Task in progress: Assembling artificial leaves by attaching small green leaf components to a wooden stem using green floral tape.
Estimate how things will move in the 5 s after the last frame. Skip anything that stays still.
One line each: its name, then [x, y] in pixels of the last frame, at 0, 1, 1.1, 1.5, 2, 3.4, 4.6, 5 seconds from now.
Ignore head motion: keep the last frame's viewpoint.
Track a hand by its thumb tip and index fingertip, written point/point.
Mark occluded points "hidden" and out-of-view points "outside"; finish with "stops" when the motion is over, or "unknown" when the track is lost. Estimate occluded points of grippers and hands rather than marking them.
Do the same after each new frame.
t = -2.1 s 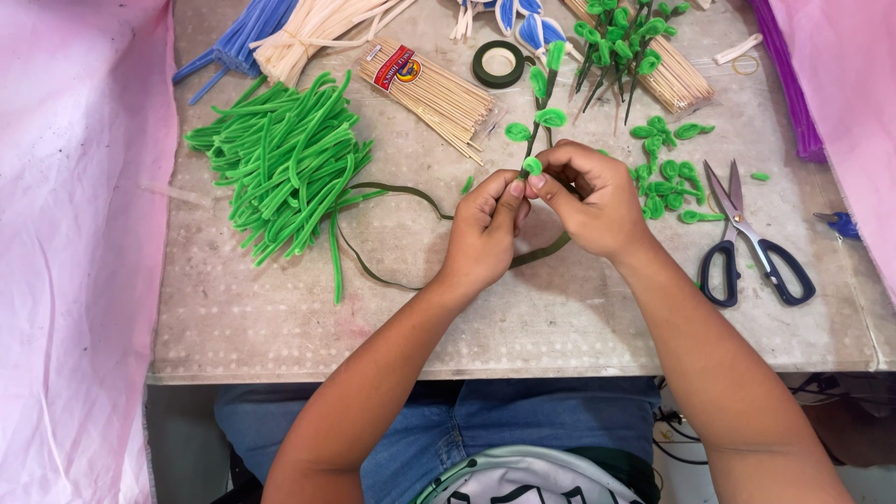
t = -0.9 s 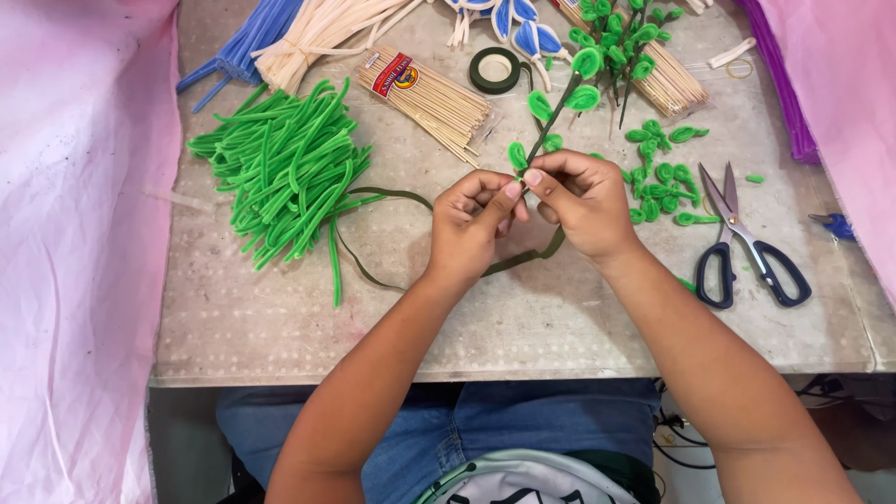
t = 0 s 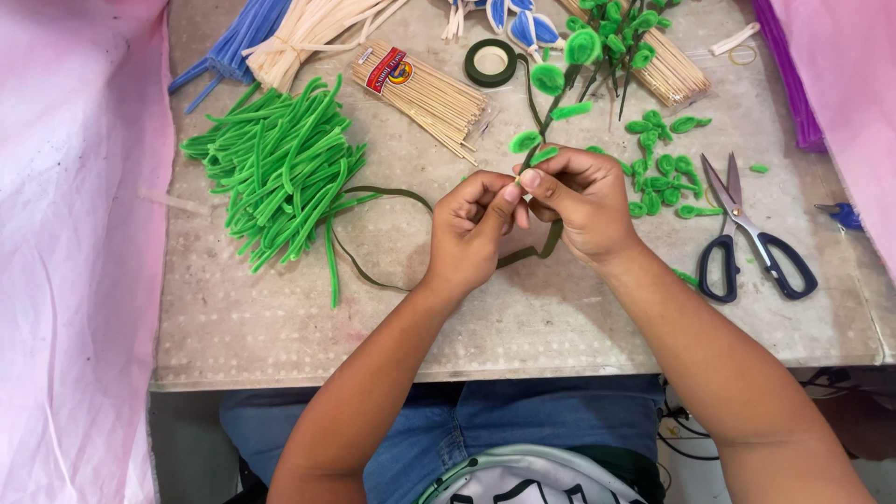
wooden stem with green leaves: [546, 123] [545, 118] [543, 118] [548, 135] [549, 124] [537, 129] [570, 126] [559, 131]
dark green floral tape strip: [526, 252] [526, 251] [526, 251] [546, 255] [552, 241] [543, 236] [529, 248] [525, 250]
left hand: [514, 185]/[525, 191] [518, 185]/[534, 195] [515, 183]/[532, 192] [517, 200]/[533, 213] [535, 200]/[543, 197] [541, 209]/[539, 199] [530, 204]/[545, 212] [539, 211]/[546, 208]
right hand: [522, 174]/[527, 186] [525, 169]/[531, 173] [523, 168]/[528, 175] [533, 185]/[519, 185] [530, 174]/[535, 184] [519, 185]/[529, 182] [535, 189]/[531, 195] [541, 190]/[527, 198]

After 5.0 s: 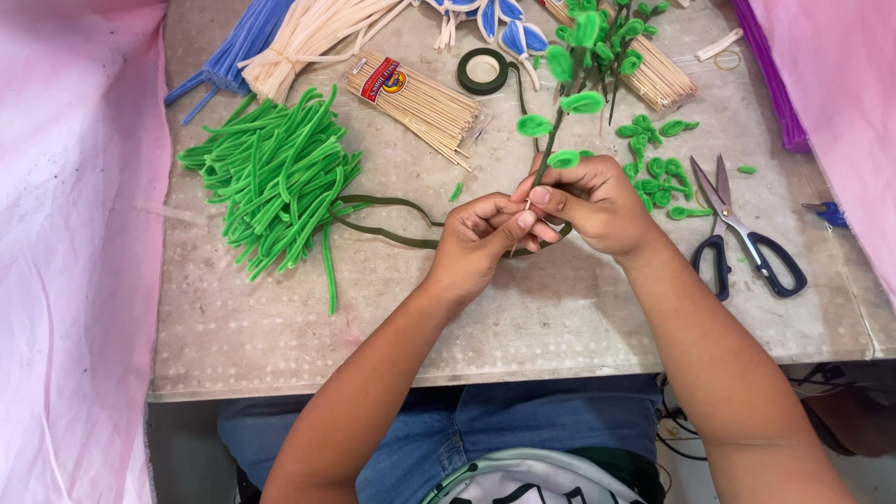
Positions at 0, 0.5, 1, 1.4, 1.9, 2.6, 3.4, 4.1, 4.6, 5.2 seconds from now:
wooden stem with green leaves: [552, 137] [548, 134] [536, 124] [511, 114] [497, 113] [497, 108] [466, 120] [434, 125] stops
dark green floral tape strip: [521, 253] [558, 231] [559, 185] [536, 177] [529, 174] [533, 174] [517, 185] [501, 184] [504, 183] [506, 189]
small green pipe-cleaner leaf: hidden hidden hidden [599, 162] [599, 162] [582, 166] [548, 202] [533, 192] [538, 193] [548, 204]
scissors with dark handles: [735, 228] [735, 228] [735, 228] [735, 228] [735, 228] [735, 228] [735, 228] [728, 227] [715, 237] [585, 261]
left hand: [533, 215]/[540, 213] [537, 220]/[540, 220] [530, 206]/[538, 201] [510, 196]/[520, 191] [502, 190]/[510, 186] [503, 182]/[507, 184] [527, 209]/[489, 209] [515, 202]/[468, 209] [518, 201]/[466, 212] [535, 210]/[476, 213]
right hand: [535, 194]/[522, 203] [536, 202]/[528, 204] [549, 205]/[550, 154] [672, 247]/[634, 231] [595, 201]/[591, 202] [610, 169]/[606, 164] [608, 200]/[593, 163] [712, 256]/[769, 287] [696, 293]/[736, 249] [570, 303]/[598, 315]

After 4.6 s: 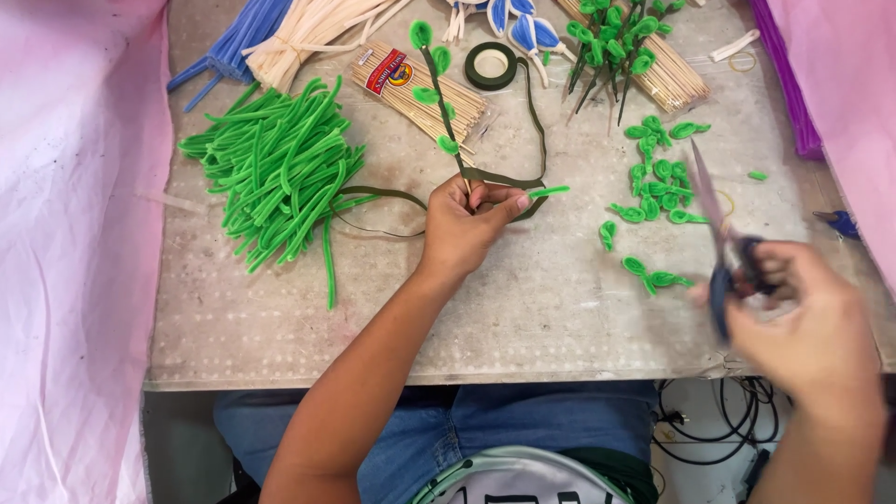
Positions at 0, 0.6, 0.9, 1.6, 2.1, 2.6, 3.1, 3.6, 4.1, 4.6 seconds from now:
wooden stem with green leaves: [445, 115] [443, 119] [448, 120] [460, 119] [479, 121] [413, 123] [413, 128] [436, 118] [505, 122] [530, 132]
dark green floral tape strip: [510, 181] [511, 188] [512, 191] [510, 194] [519, 196] [501, 183] [514, 218] [472, 174] [526, 212] [541, 210]
small green pipe-cleaner leaf: [543, 192] [553, 204] [556, 209] [547, 218] [553, 221] [529, 196] [519, 188] [515, 195] [547, 167] [533, 168]
scissors with dark handles: [725, 245] [590, 268] [585, 259] [759, 205] [786, 234] stops
left hand: [523, 200]/[469, 209] [540, 210]/[480, 210] [543, 218]/[485, 215] [531, 223]/[471, 218] [538, 224]/[481, 220] [526, 199]/[470, 200] [519, 189]/[462, 193] [520, 198]/[470, 206] [493, 189]/[514, 213] [513, 194]/[528, 219]
right hand: [701, 299]/[744, 255] [572, 305]/[600, 319] [569, 298]/[595, 314] [734, 235]/[774, 260] [667, 233]/[677, 205] [536, 193]/[540, 195] [535, 182]/[535, 186] [524, 196]/[519, 192] [537, 175]/[545, 170] [524, 175]/[538, 166]

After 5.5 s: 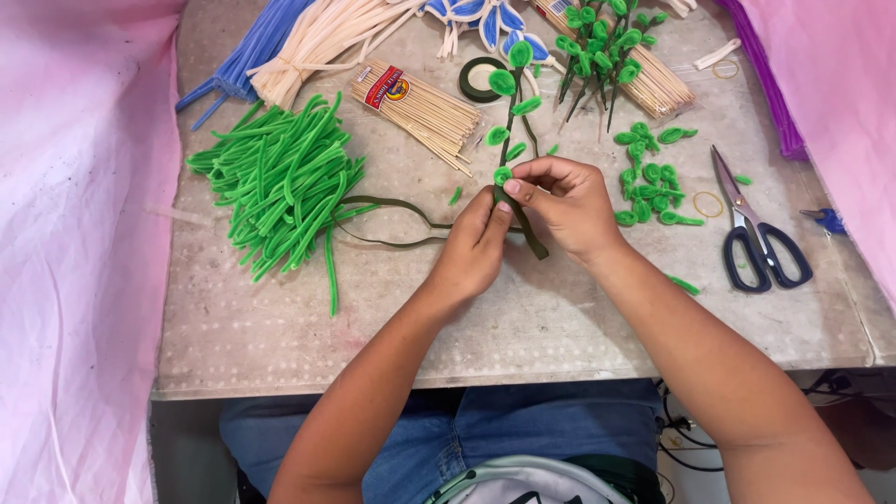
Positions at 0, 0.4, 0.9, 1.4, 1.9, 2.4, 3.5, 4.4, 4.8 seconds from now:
dark green floral tape strip: [532, 238] [532, 241] [532, 232] [527, 233] [522, 236] [520, 232] [516, 234] [520, 236] [517, 229]
left hand: [498, 200]/[517, 210] [494, 190]/[512, 219] [498, 198]/[511, 218] [496, 201]/[506, 219] [502, 206]/[515, 218] [491, 199]/[497, 201] stops
right hand: [507, 184]/[513, 172] [503, 185]/[512, 172] [498, 190]/[501, 186] [499, 187]/[503, 190] [503, 185]/[509, 191] [507, 183]/[508, 184] stops

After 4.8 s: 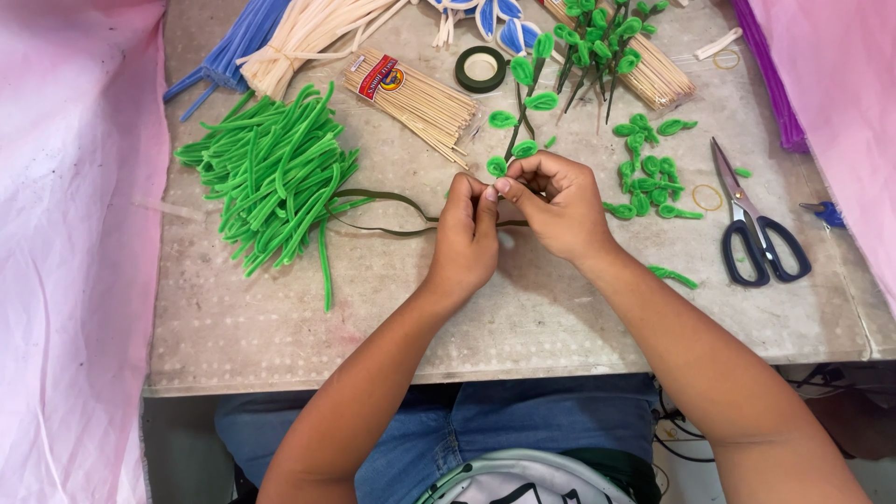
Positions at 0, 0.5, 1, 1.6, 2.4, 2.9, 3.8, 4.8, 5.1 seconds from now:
wooden stem with green leaves: [515, 132] [530, 131] [512, 130] [528, 135] [527, 123] [534, 130] [467, 155] [461, 159] [487, 149]
dark green floral tape strip: [514, 223] [525, 226] [526, 231] [545, 241] [529, 238] [525, 234] [502, 222] [499, 225] [504, 243]
small green pipe-cleaner leaf: [497, 167] [496, 164] [488, 166] [504, 176] [525, 169] [538, 151] [500, 174] [493, 180] [487, 180]
left hand: [486, 189]/[491, 200] [493, 193]/[492, 205] [486, 191]/[492, 203] [510, 206]/[514, 212] [506, 190]/[515, 187] [527, 198]/[541, 203] [509, 193]/[500, 190] [501, 191]/[498, 201] [501, 190]/[513, 202]
right hand: [497, 179]/[505, 174] [500, 179]/[511, 182] [504, 183]/[503, 184] [517, 190]/[512, 191] [514, 179]/[499, 175] [516, 176]/[526, 178] [495, 197]/[508, 193] [517, 202]/[511, 206] [510, 207]/[513, 220]

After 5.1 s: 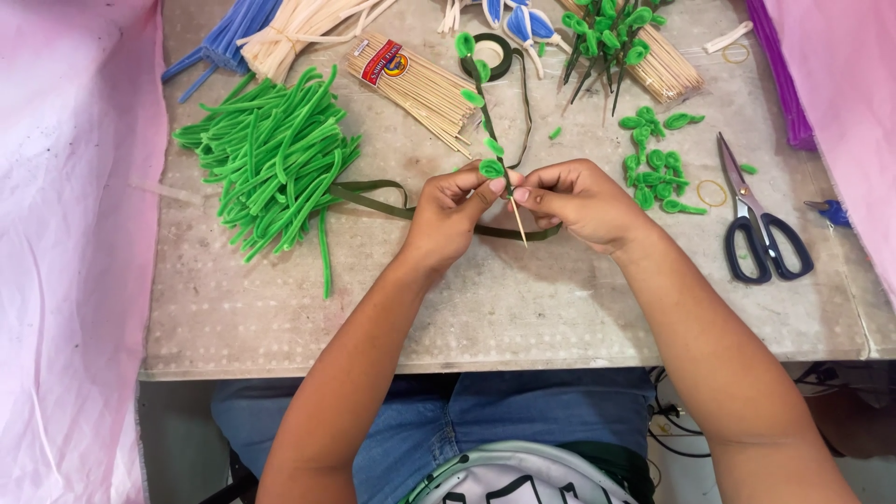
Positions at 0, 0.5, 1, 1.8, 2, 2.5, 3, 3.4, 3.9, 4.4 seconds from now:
wooden stem with green leaves: [493, 137] [466, 146] [465, 154] [464, 146] [473, 141] [489, 141] [461, 156] [467, 166] [464, 173] [472, 155]
dark green floral tape strip: [507, 234] [494, 217] [503, 229] [491, 204] [489, 205] [498, 230] [495, 223] [495, 214] [510, 207] [507, 257]
small green pipe-cleaner leaf: [491, 169] [475, 170] [484, 172] [484, 160] [487, 163] [500, 169] [493, 169] [495, 176] [501, 184] [508, 182]
left hand: [506, 180]/[517, 192] [498, 178]/[484, 150] [503, 186]/[488, 142] [494, 175]/[473, 156] [498, 176]/[479, 159] [502, 181]/[478, 134] [500, 179]/[484, 149] [508, 189]/[491, 148] [509, 199]/[496, 151] [514, 198]/[506, 144]
right hand: [513, 197]/[517, 210] [510, 197]/[503, 200] [507, 193]/[507, 196] [506, 194]/[503, 193] [506, 194]/[501, 195] [509, 197]/[509, 196] [507, 205]/[509, 197] [519, 203]/[517, 204] stops

